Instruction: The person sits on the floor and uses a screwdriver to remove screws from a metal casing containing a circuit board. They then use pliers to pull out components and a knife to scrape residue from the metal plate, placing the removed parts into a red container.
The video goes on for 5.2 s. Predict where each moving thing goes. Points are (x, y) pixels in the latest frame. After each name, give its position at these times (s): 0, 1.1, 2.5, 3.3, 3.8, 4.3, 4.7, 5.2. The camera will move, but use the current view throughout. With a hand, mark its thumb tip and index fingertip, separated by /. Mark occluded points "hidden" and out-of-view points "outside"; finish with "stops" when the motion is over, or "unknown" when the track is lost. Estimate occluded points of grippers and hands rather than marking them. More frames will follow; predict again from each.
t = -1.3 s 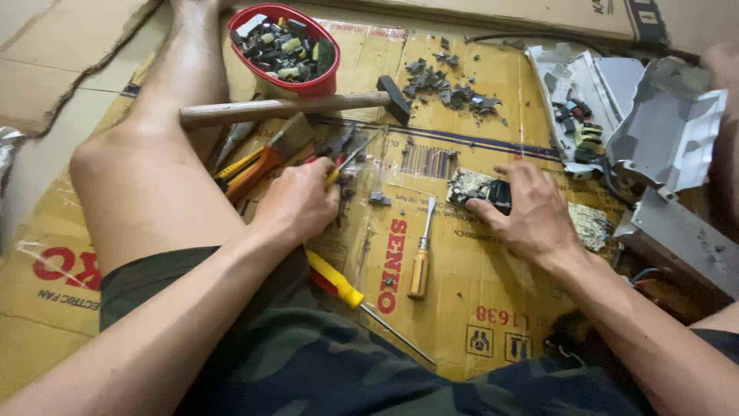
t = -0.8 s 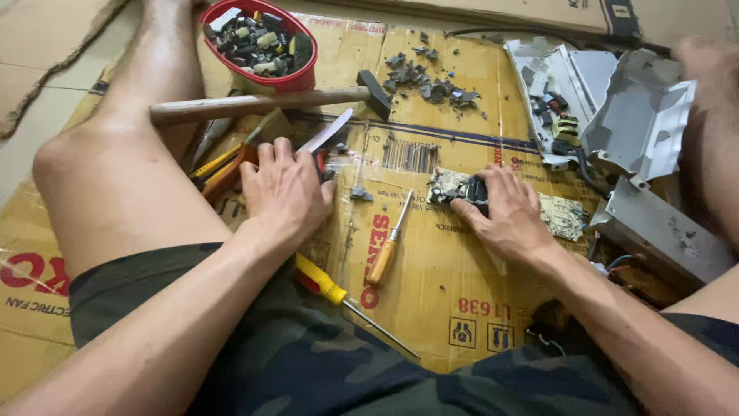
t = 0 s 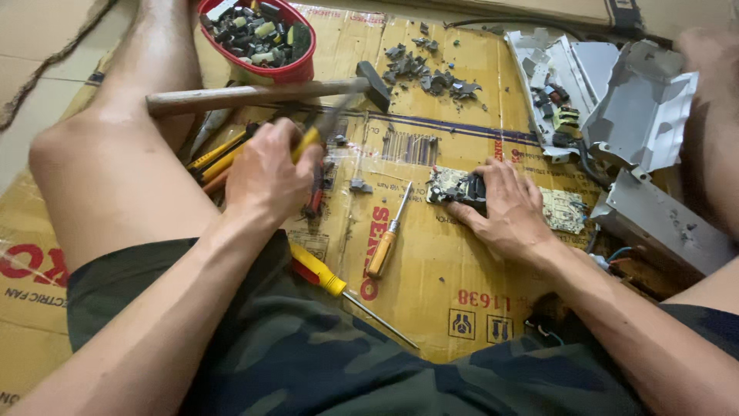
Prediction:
yellow-handled knife: (312, 136) (235, 122) stops
red-handled pliers: (316, 185) (313, 154) (401, 198) (409, 202) (338, 184) (350, 187) (355, 179) (401, 186)
left hand: (312, 145)/(302, 147) (305, 176)/(282, 157) (372, 210)/(361, 205) (395, 228)/(381, 237) (356, 220)/(362, 216) (363, 222)/(362, 223) (357, 213)/(357, 214) (374, 183)/(376, 175)
right hand: (450, 202)/(474, 177) (453, 203)/(475, 175) (451, 205)/(476, 176) (447, 205)/(446, 183) (509, 148)/(502, 177) (457, 209)/(458, 180) (453, 197)/(454, 194) (482, 202)/(486, 164)

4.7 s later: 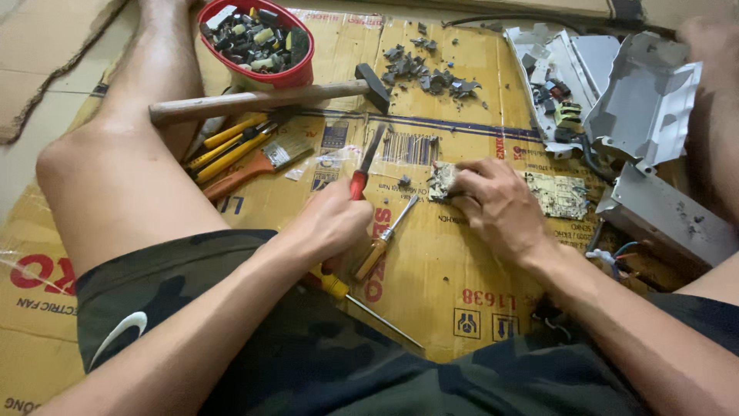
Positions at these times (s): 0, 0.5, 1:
red-handled pliers: (358, 183) (404, 189) (412, 196)
left hand: (361, 217)/(361, 217) (377, 187)/(379, 178) (384, 203)/(373, 190)
right hand: (457, 198)/(458, 195) (486, 202)/(489, 164) (482, 199)/(491, 165)

